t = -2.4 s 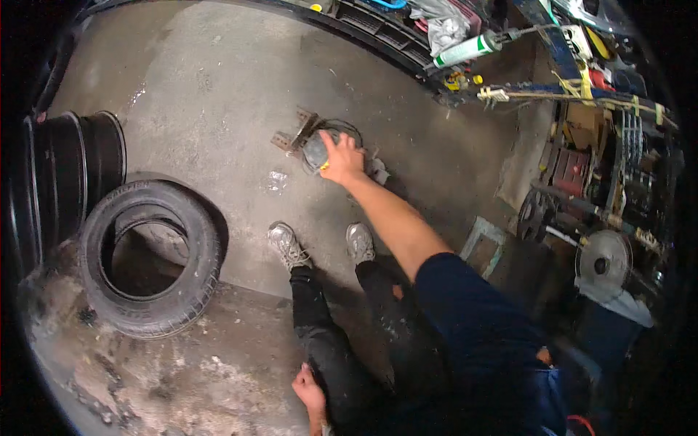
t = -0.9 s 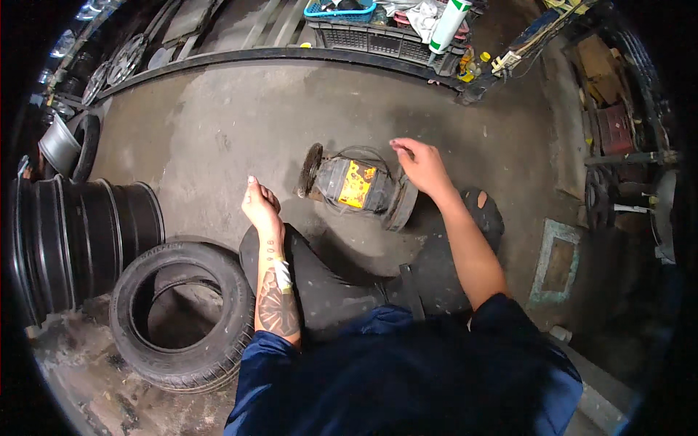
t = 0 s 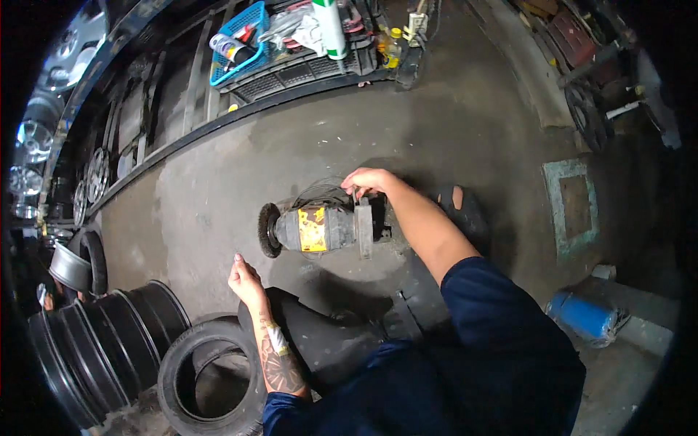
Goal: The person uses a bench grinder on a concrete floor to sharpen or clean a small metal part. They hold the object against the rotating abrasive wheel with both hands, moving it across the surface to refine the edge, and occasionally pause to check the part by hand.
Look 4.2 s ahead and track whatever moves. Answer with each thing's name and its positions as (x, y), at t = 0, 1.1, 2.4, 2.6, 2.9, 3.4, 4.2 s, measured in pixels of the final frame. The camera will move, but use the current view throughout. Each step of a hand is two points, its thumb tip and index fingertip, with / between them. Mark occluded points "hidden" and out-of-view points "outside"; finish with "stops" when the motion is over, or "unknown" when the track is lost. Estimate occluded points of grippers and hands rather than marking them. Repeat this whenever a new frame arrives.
black power cord with plug: (325, 183) (288, 199) (242, 187) (206, 235) (247, 356) (384, 313) (370, 340)
left hand: (236, 252)/(246, 271) (253, 264)/(268, 283) (266, 262)/(280, 282) (263, 263)/(276, 282) (230, 341)/(249, 343) (341, 242)/(342, 270) (292, 296)/(279, 295)
right hand: (343, 183)/(342, 185) (247, 213)/(243, 211) (193, 43)/(187, 41) (188, 217)/(173, 220) (378, 295)/(352, 326) (604, 311)/(576, 336) (563, 277)/(569, 292)

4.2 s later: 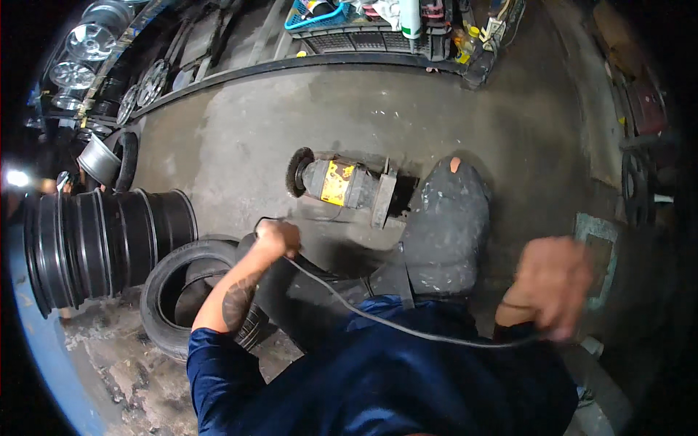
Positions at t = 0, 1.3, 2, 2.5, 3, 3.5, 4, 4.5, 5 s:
grey bench grinder with yellow label: (341, 184) (341, 184) (341, 184) (341, 184) (341, 184) (341, 184) (341, 184) (341, 184) (356, 164)
black power cord with plug: (354, 311) (452, 218) (450, 185) (453, 185) (444, 198) (420, 235) (445, 190) (446, 171) (453, 126)
left hand: (299, 245)/(288, 241) (338, 158)/(343, 175) (337, 159)/(342, 177) (339, 160)/(344, 178) (339, 157)/(346, 175) (357, 148)/(359, 170) (314, 127)/(320, 150) (338, 142)/(337, 166) (295, 134)/(309, 156)
right hand: (557, 320)/(557, 337) (513, 61)/(507, 54) (493, 49)/(500, 42) (496, 44)/(503, 40) (475, 83)/(491, 63) (425, 232)/(428, 231) (459, 184)/(461, 180) (421, 127)/(419, 123) (348, 186)/(348, 146)

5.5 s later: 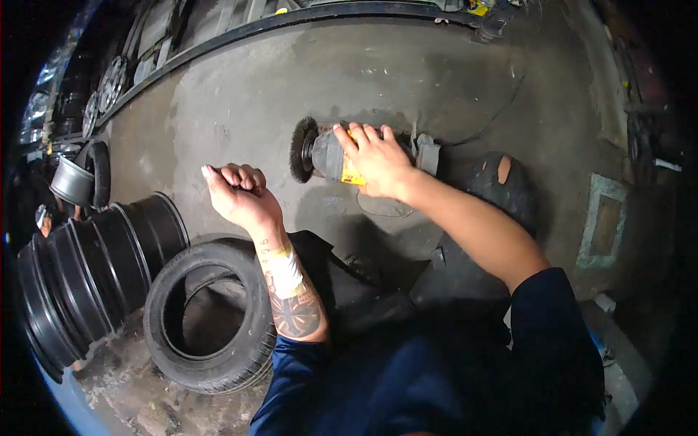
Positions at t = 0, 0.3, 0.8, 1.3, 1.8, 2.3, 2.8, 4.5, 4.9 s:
grey bench grinder with yellow label: (354, 156) (374, 142) (400, 153) (402, 147) (372, 152) (382, 149) (377, 126) (397, 112) (401, 114)
left hand: (202, 168)/(233, 182) (210, 160)/(235, 171) (205, 160)/(228, 171) (198, 166)/(219, 176) (213, 145)/(235, 170) (469, 199)/(443, 225) (493, 265)/(462, 263) (303, 46)/(318, 66) (331, 68)/(343, 97)
right hand: (366, 181)/(341, 126) (389, 161)/(350, 111) (399, 156)/(373, 117) (368, 122)/(380, 120) (370, 150)/(354, 112) (395, 169)/(349, 123) (382, 149)/(361, 89) (410, 138)/(373, 84) (435, 158)/(435, 145)

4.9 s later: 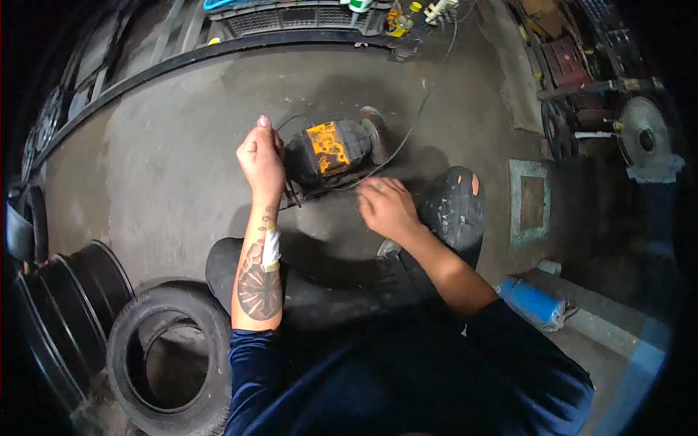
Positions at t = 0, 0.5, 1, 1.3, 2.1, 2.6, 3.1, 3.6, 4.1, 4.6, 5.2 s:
black power cord with plug: (398, 149) (399, 146) (380, 154) (422, 136) (479, 172) (400, 212) (320, 182) (331, 181) (282, 171) (235, 176) (258, 164)
left hand: (262, 114)/(273, 143) (373, 173)/(357, 184) (329, 196)/(322, 201) (330, 196)/(309, 202) (318, 221)/(312, 224) (225, 223)/(215, 226) (204, 162)/(199, 172) (212, 138)/(210, 147) (222, 176)/(220, 179) (255, 218)/(248, 226) (252, 196)/(247, 195)
right hand: (361, 190)/(359, 178) (416, 123)/(411, 131) (376, 129)/(371, 131) (382, 107)/(372, 118) (466, 66)/(454, 65) (430, 119)/(414, 120) (408, 165)/(400, 158) (404, 175)/(400, 167) (416, 145)/(406, 138) (425, 111)/(414, 108) (407, 126)/(395, 122)

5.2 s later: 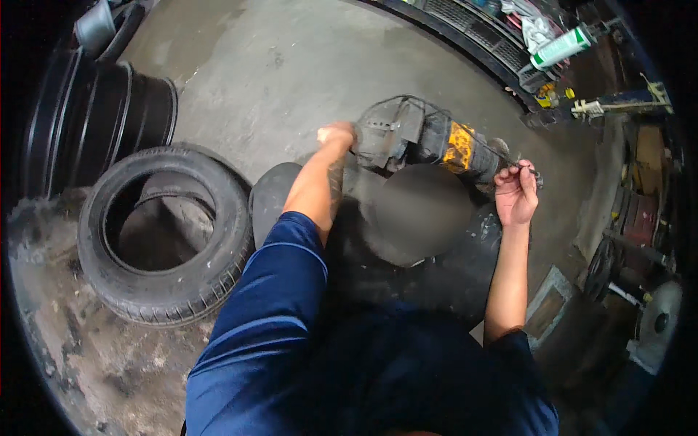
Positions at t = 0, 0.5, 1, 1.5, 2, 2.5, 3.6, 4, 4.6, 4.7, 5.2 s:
black power cord with plug: (428, 105) (449, 121) (591, 200) (571, 107) (553, 102) (474, 117) (516, 116) (518, 110) (516, 108) (523, 113) (524, 116)
left hand: (349, 136)/(343, 132) (401, 49)/(391, 56) (432, 61)/(416, 72) (464, 98)/(439, 94) (478, 71)/(450, 61) (467, 52)/(442, 48) (468, 137)/(441, 141) (429, 167)/(405, 192) (411, 185)/(391, 209) (416, 184)/(397, 207) (466, 158)/(441, 171)
right hand: (530, 171)/(524, 162) (562, 201)/(558, 193) (619, 342)/(622, 331) unknown

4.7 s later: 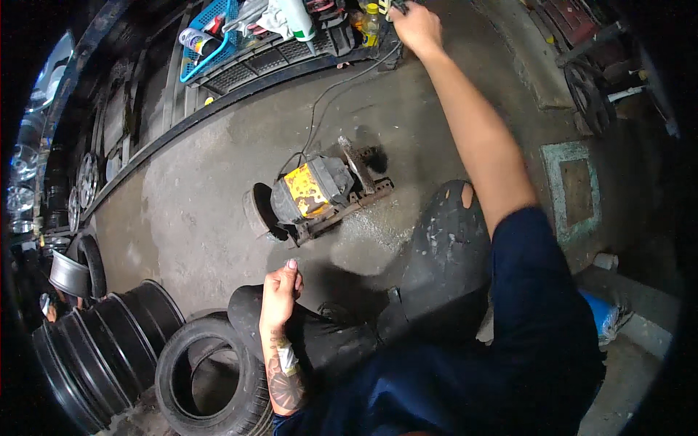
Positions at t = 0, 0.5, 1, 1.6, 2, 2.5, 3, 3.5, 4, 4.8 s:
black power cord with plug: (340, 83) (309, 108) stops
left hand: (293, 259)/(297, 286) (295, 212)/(291, 239) (292, 177)/(304, 200) (315, 198)/(311, 206) (316, 201)/(311, 210) (312, 198)/(310, 207) (291, 187)/(300, 205) (305, 186)/(307, 198) (299, 181)/(305, 198) (300, 183)/(305, 205)
right hand: (401, 12)/(410, 12) (349, 249)/(355, 247) (324, 238)/(335, 218) (322, 235)/(333, 223) (322, 236)/(334, 221) (319, 241)/(336, 223) (318, 241)/(334, 222) (326, 239)/(334, 220) (326, 232)/(314, 238) (332, 234)/(323, 232)

